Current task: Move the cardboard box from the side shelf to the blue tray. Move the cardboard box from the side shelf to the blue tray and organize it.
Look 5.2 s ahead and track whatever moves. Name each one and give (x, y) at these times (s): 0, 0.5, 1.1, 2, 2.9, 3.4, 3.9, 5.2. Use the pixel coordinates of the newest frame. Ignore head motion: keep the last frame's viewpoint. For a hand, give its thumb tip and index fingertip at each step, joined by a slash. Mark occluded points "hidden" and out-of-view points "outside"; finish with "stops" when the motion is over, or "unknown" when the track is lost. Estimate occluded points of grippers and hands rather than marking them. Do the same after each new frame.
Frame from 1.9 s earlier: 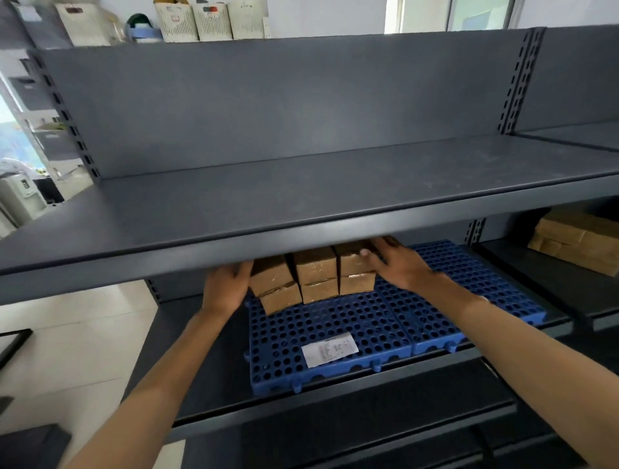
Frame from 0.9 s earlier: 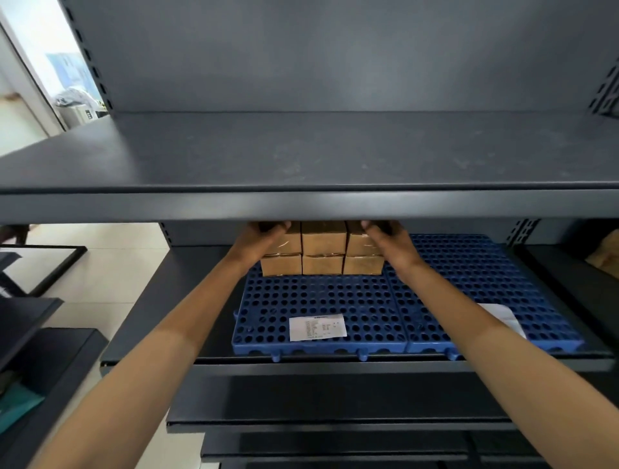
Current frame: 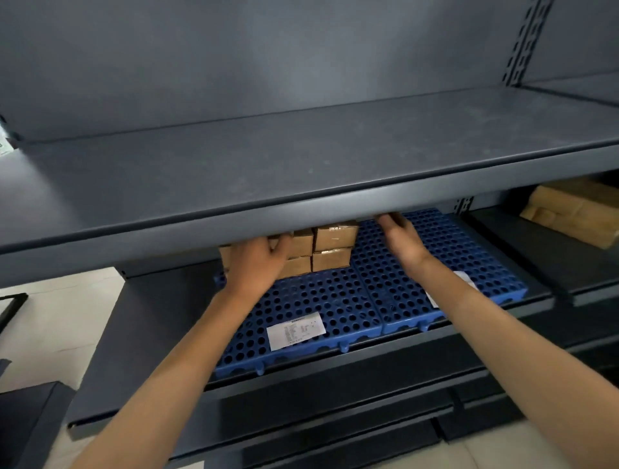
narrow taped cardboard box: (242, 263) hidden hidden hidden hidden (230, 257) stops
plain cardboard box with label: (574, 211) (574, 211) (574, 211) (570, 211) (583, 215) (505, 311) (431, 305) (410, 233)
printed cardboard box with label: hidden outside outside outside outside (614, 233) (523, 243) (472, 220)
left hand: (290, 229)/(285, 230) (615, 273)/(603, 236) outside outside outside outside/(563, 295) (526, 312)/(466, 292) (463, 225)/(419, 216)
right hand: (374, 211)/(375, 205) outside outside outside outside outside/(586, 202) (530, 255)/(503, 213) (463, 226)/(464, 195)

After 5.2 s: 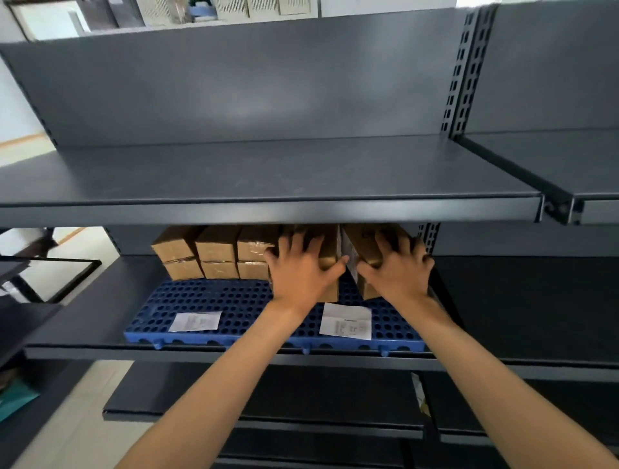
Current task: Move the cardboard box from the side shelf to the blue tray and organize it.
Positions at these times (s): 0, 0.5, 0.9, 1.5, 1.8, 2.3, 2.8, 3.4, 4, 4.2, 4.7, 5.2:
narrow taped cardboard box: (178, 251) (178, 251) (178, 251) (178, 251) (178, 251) (174, 255) (192, 257) (196, 260) (196, 257) (197, 256) (194, 255) (190, 261)
narrow taped cardboard box: (219, 251) (219, 251) (219, 251) (219, 251) (219, 251) (218, 256) (223, 258) (227, 262) (230, 260) (229, 258) (222, 255) (217, 259)
printed cardboard box with label: (375, 258) (367, 260) (362, 259) (364, 259) stops
left hand: (342, 258)/(316, 244) (336, 275)/(323, 246) (326, 272)/(319, 241) (315, 282)/(320, 246) (317, 280)/(322, 245) (227, 264)/(223, 232) (176, 263)/(171, 224) (183, 263)/(189, 234) (187, 265)/(194, 234) (184, 268)/(189, 239) (196, 269)/(186, 241) (193, 273)/(187, 246)
right hand: (358, 262)/(379, 234) (353, 275)/(364, 241) (365, 271)/(357, 239) (342, 280)/(342, 246) (341, 281)/(342, 244) (248, 258)/(244, 224) (208, 264)/(212, 226) (215, 266)/(214, 230) (223, 268)/(222, 233) (223, 268)/(221, 234) (235, 273)/(221, 231) (240, 270)/(220, 235)

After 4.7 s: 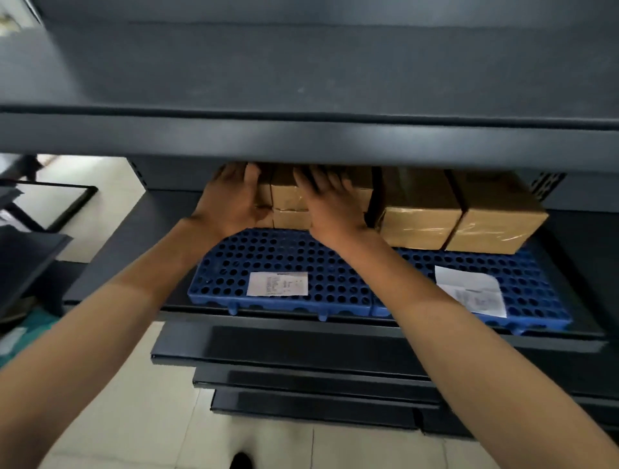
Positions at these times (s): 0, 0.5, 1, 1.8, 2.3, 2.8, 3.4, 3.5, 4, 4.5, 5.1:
narrow taped cardboard box: (256, 196) (254, 203) (272, 200) (295, 197) (295, 197) (258, 194) (248, 196) (248, 197) (248, 195) (246, 194) (238, 195)
narrow taped cardboard box: (348, 195) (350, 203) (373, 201) (373, 201) (373, 201) (352, 197) (339, 201) (337, 203) (341, 200) (342, 200) (337, 201)
plain cardboard box with label: (418, 209) (418, 209) (411, 214) (400, 209) (416, 207) stops
left hand: (265, 216)/(251, 178) (258, 220)/(251, 185) (287, 225)/(272, 159) (433, 240)/(444, 194) (448, 237)/(454, 184) (272, 213)/(255, 159) (250, 210)/(245, 159) (249, 209)/(244, 160) (241, 210)/(248, 154) (281, 205)/(274, 149) (269, 201)/(263, 143)
right hand: (315, 223)/(301, 166) (328, 221)/(307, 173) (425, 223)/(427, 165) (483, 237)/(485, 187) (470, 241)/(477, 183) (353, 223)/(360, 158) (334, 209)/(324, 163) (332, 207)/(321, 161) (330, 217)/(326, 162) (330, 215)/(327, 160) (326, 223)/(316, 152)

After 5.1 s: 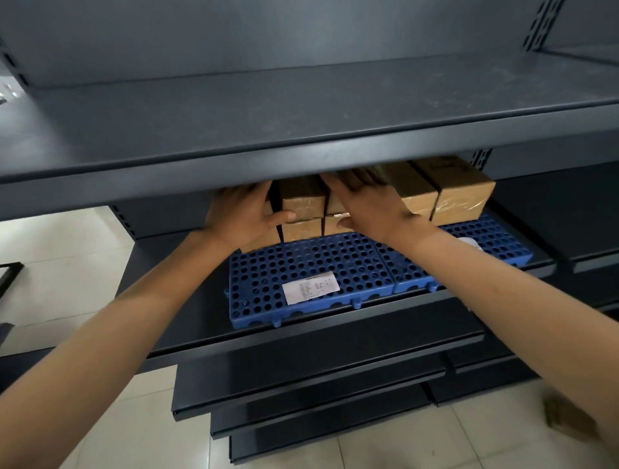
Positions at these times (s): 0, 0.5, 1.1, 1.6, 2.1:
left hand: (293, 215)/(274, 167) (301, 268)/(275, 230) outside/(324, 397) (254, 343)/(232, 304) (253, 223)/(228, 196)
right hand: (342, 224)/(325, 166) (383, 283)/(377, 215) (521, 431)/(508, 332) (364, 328)/(357, 268) (317, 226)/(314, 178)

